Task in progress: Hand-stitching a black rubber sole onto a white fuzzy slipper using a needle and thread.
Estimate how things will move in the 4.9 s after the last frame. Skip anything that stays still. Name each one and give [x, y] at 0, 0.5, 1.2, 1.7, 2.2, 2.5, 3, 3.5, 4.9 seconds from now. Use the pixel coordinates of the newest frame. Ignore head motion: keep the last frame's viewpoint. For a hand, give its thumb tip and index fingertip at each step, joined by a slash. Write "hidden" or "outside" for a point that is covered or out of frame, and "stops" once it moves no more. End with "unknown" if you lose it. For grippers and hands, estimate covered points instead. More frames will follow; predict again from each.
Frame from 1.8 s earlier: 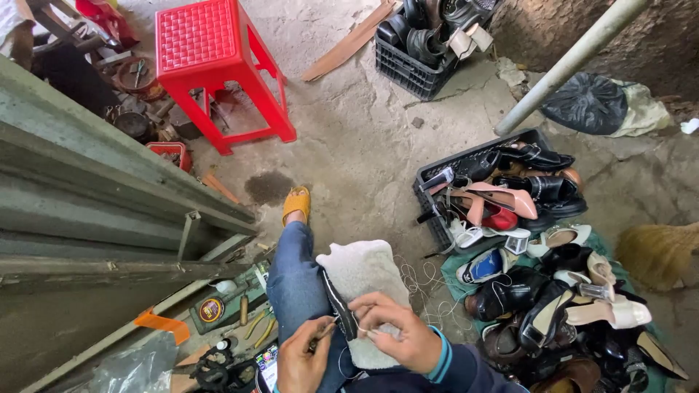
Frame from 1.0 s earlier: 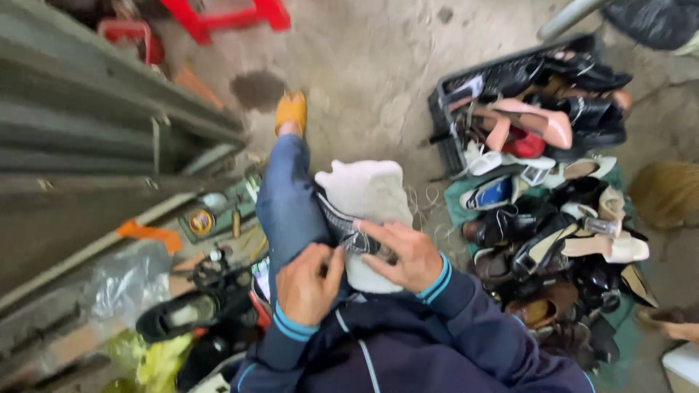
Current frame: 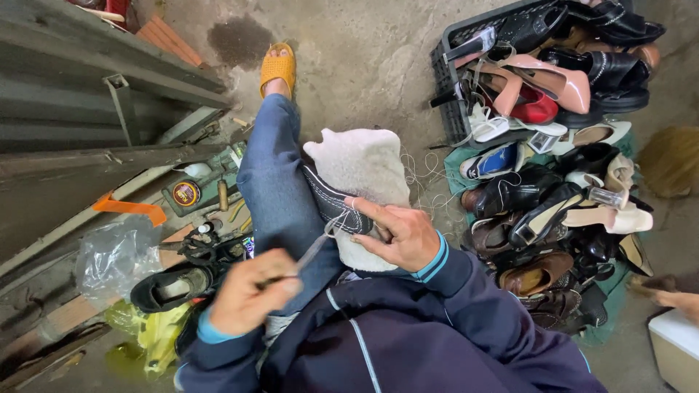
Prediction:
black rubber sole with white stitching: [339, 205] [328, 210] [326, 207] [331, 202] [341, 196] [350, 194] [349, 194] [348, 194] [328, 207]
stitching awl needle: [273, 282] [285, 256] [305, 250] [313, 247] [323, 234] hidden hidden hidden hidden
white thread: [322, 238] [318, 226] [316, 230] [295, 227] [293, 217] [307, 207] [307, 207] [307, 207] [301, 213]
left hand: [299, 279]/[299, 284] [305, 243]/[298, 212] [323, 235]/[329, 224] [333, 234]/[338, 219] [344, 220]/[346, 203] [348, 229]/[353, 198] [350, 229]/[361, 209] [349, 225]/[362, 204] [316, 230]/[321, 216]
right hand: [356, 237]/[351, 200] [361, 239]/[360, 214] [354, 216]/[358, 217] [354, 247]/[358, 198] [373, 217]/[386, 223] [386, 207]/[397, 217] [389, 203]/[398, 212] [387, 203]/[396, 213] [352, 230]/[351, 224]

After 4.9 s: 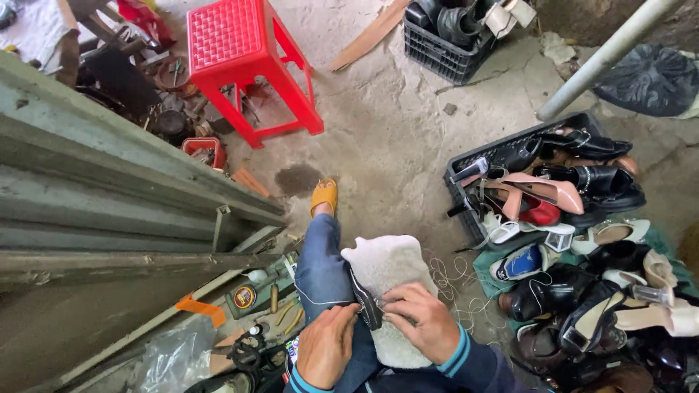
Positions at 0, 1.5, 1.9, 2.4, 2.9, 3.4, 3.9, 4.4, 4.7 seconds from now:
stitching awl needle: hidden [320, 336] [336, 325] [349, 325] [350, 329] [350, 334] [364, 333] [351, 308] [362, 323]
white thread: [342, 303] [340, 311] [336, 307] [338, 304] [340, 304] [371, 309] [376, 309] [371, 300] [375, 307]
left hand: [354, 320]/[358, 307] [344, 330]/[332, 303] [353, 315]/[350, 299] [360, 320]/[361, 312] [378, 336]/[375, 343] [369, 320]/[368, 323] [378, 317]/[370, 335] [363, 294]/[360, 301] [366, 316]/[374, 307]
right hand: [383, 316]/[383, 312] [395, 325]/[383, 328] [371, 339]/[364, 293] [368, 334]/[359, 293] [380, 331]/[376, 287] [384, 324]/[382, 280] stops

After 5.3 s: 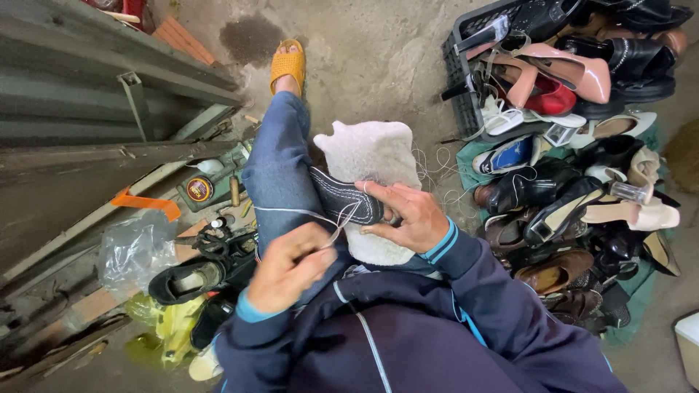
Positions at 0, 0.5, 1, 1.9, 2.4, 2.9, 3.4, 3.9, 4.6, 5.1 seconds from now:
black rubber sole with white stitching: [348, 201] [344, 202] [339, 200] [343, 200] [366, 194] [393, 176] [447, 177] [435, 183] [406, 184] [408, 187]
stitching awl needle: [306, 257] [275, 248] [317, 245] [330, 238] [307, 236] hidden hidden hidden hidden hidden
white thread: [340, 224] [318, 212] [389, 192] [293, 228] [301, 216] [335, 194] [371, 168] [369, 171] [347, 179] [348, 184]
left hand: [331, 251]/[336, 257] [298, 228]/[289, 198] [331, 238]/[340, 220] [343, 233]/[352, 211] [326, 223]/[330, 199] [372, 199]/[380, 173] [425, 184]/[437, 163] [409, 190]/[424, 169] [390, 202]/[412, 183] [376, 214]/[406, 186]
right hand: [363, 229]/[361, 183] [359, 232]/[355, 186] [432, 171]/[433, 188] [357, 232]/[374, 221] [405, 187]/[426, 204] [427, 180]/[436, 197] [482, 178]/[478, 199] [472, 179]/[461, 202] [450, 182]/[453, 205] [420, 198]/[443, 196]

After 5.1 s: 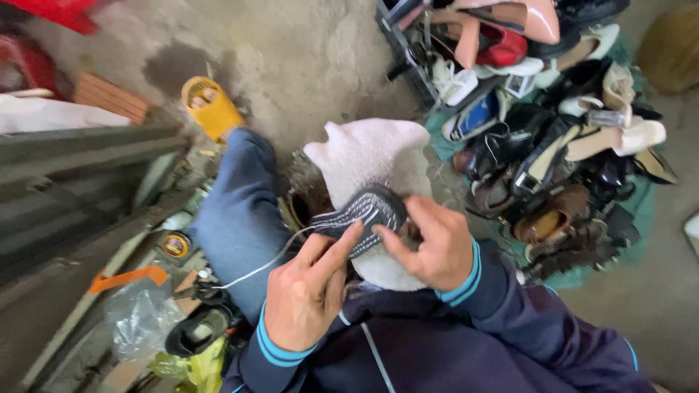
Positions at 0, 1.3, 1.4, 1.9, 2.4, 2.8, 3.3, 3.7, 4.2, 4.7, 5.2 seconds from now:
black rubber sole with white stitching: [360, 221] [323, 253] [321, 251] [325, 250] [322, 252] [323, 248] [325, 240] [331, 234] [330, 231] [328, 238] [325, 240]
stitching awl needle: hidden hidden hidden hidden hidden [267, 275] [304, 281] [308, 254] [299, 262] [289, 268] [233, 366]
white thread: [295, 240] [336, 244] [339, 253] [333, 233] [277, 259] [294, 257] [312, 248] [320, 242] [317, 235] [312, 248] [279, 284]
left hand: [335, 259]/[356, 225] [304, 249]/[303, 240] [303, 251]/[301, 242] [306, 250]/[306, 237] [279, 258]/[245, 291] [289, 259]/[281, 246] [314, 264]/[313, 273] [314, 239]/[310, 240] [309, 247]/[310, 249] [307, 260]/[306, 254] [226, 369]/outside
right hand: [377, 227]/[401, 217] [340, 246]/[339, 238] [349, 253]/[344, 254] [335, 231]/[324, 221] [339, 234]/[324, 215] [373, 286]/[365, 299] [323, 263]/[304, 225] [336, 252]/[320, 212] [340, 244]/[322, 206] [337, 255]/[318, 218] [363, 224]/[372, 221]

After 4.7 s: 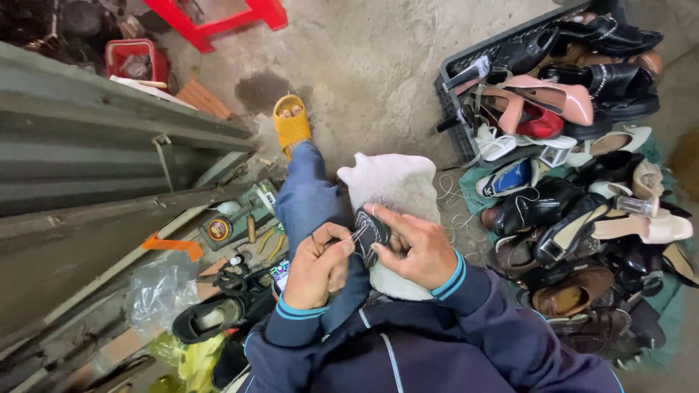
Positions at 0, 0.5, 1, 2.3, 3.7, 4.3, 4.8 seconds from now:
stitching awl needle: [333, 247] [270, 313] [331, 270] hidden hidden hidden hidden
white thread: [357, 234] [324, 256] [348, 237] [325, 244] [374, 124] [425, 221] [376, 230]
left hand: [349, 244]/[351, 239] [265, 313]/[250, 340] [350, 255]/[342, 229] [364, 255]/[373, 232] [345, 242]/[365, 227] [331, 241]/[345, 229] [343, 234]/[344, 234]
right hand: [377, 245]/[370, 208] [403, 227]/[410, 227] [383, 226]/[376, 202] [397, 229]/[415, 237] [373, 238]/[389, 243] [477, 222]/[485, 207] [388, 241]/[382, 241]

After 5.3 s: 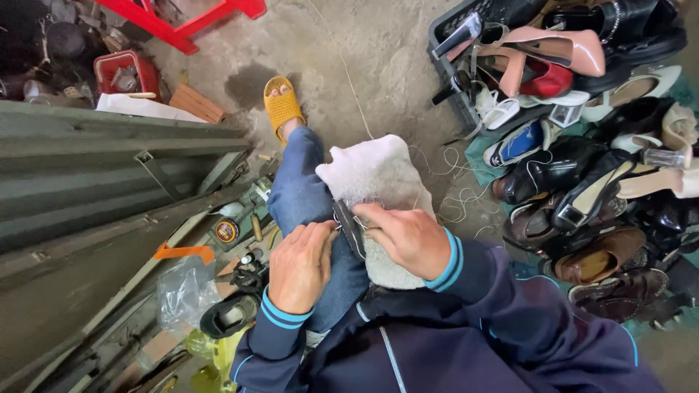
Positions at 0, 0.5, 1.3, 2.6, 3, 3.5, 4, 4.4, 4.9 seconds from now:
black rubber sole with white stitching: [349, 229] [349, 230] [349, 225] [347, 229] [347, 229] [347, 229] [348, 228] [352, 226] [335, 234]
stitching awl needle: hidden [276, 263] [305, 276] [257, 304] [304, 302] [269, 288] [318, 266] [323, 268] [310, 265]
white thread: [360, 224] [314, 241] [333, 238] [337, 252] [334, 257] [309, 240] [372, 222] [298, 250] [276, 258]
left hand: [334, 233]/[335, 231] [305, 255]/[270, 276] [322, 258]/[322, 272] [282, 291]/[280, 293] [332, 294]/[332, 295] [286, 269]/[273, 247] [331, 255]/[335, 235] [339, 255]/[343, 234] [328, 255]/[332, 236]
right hand: [369, 231]/[354, 207] [371, 225]/[358, 214] [351, 239]/[337, 195] [399, 213]/[390, 209] [402, 212]/[404, 213] [376, 227]/[353, 211] [394, 224]/[394, 227] [361, 249]/[362, 211] [334, 250]/[362, 246]

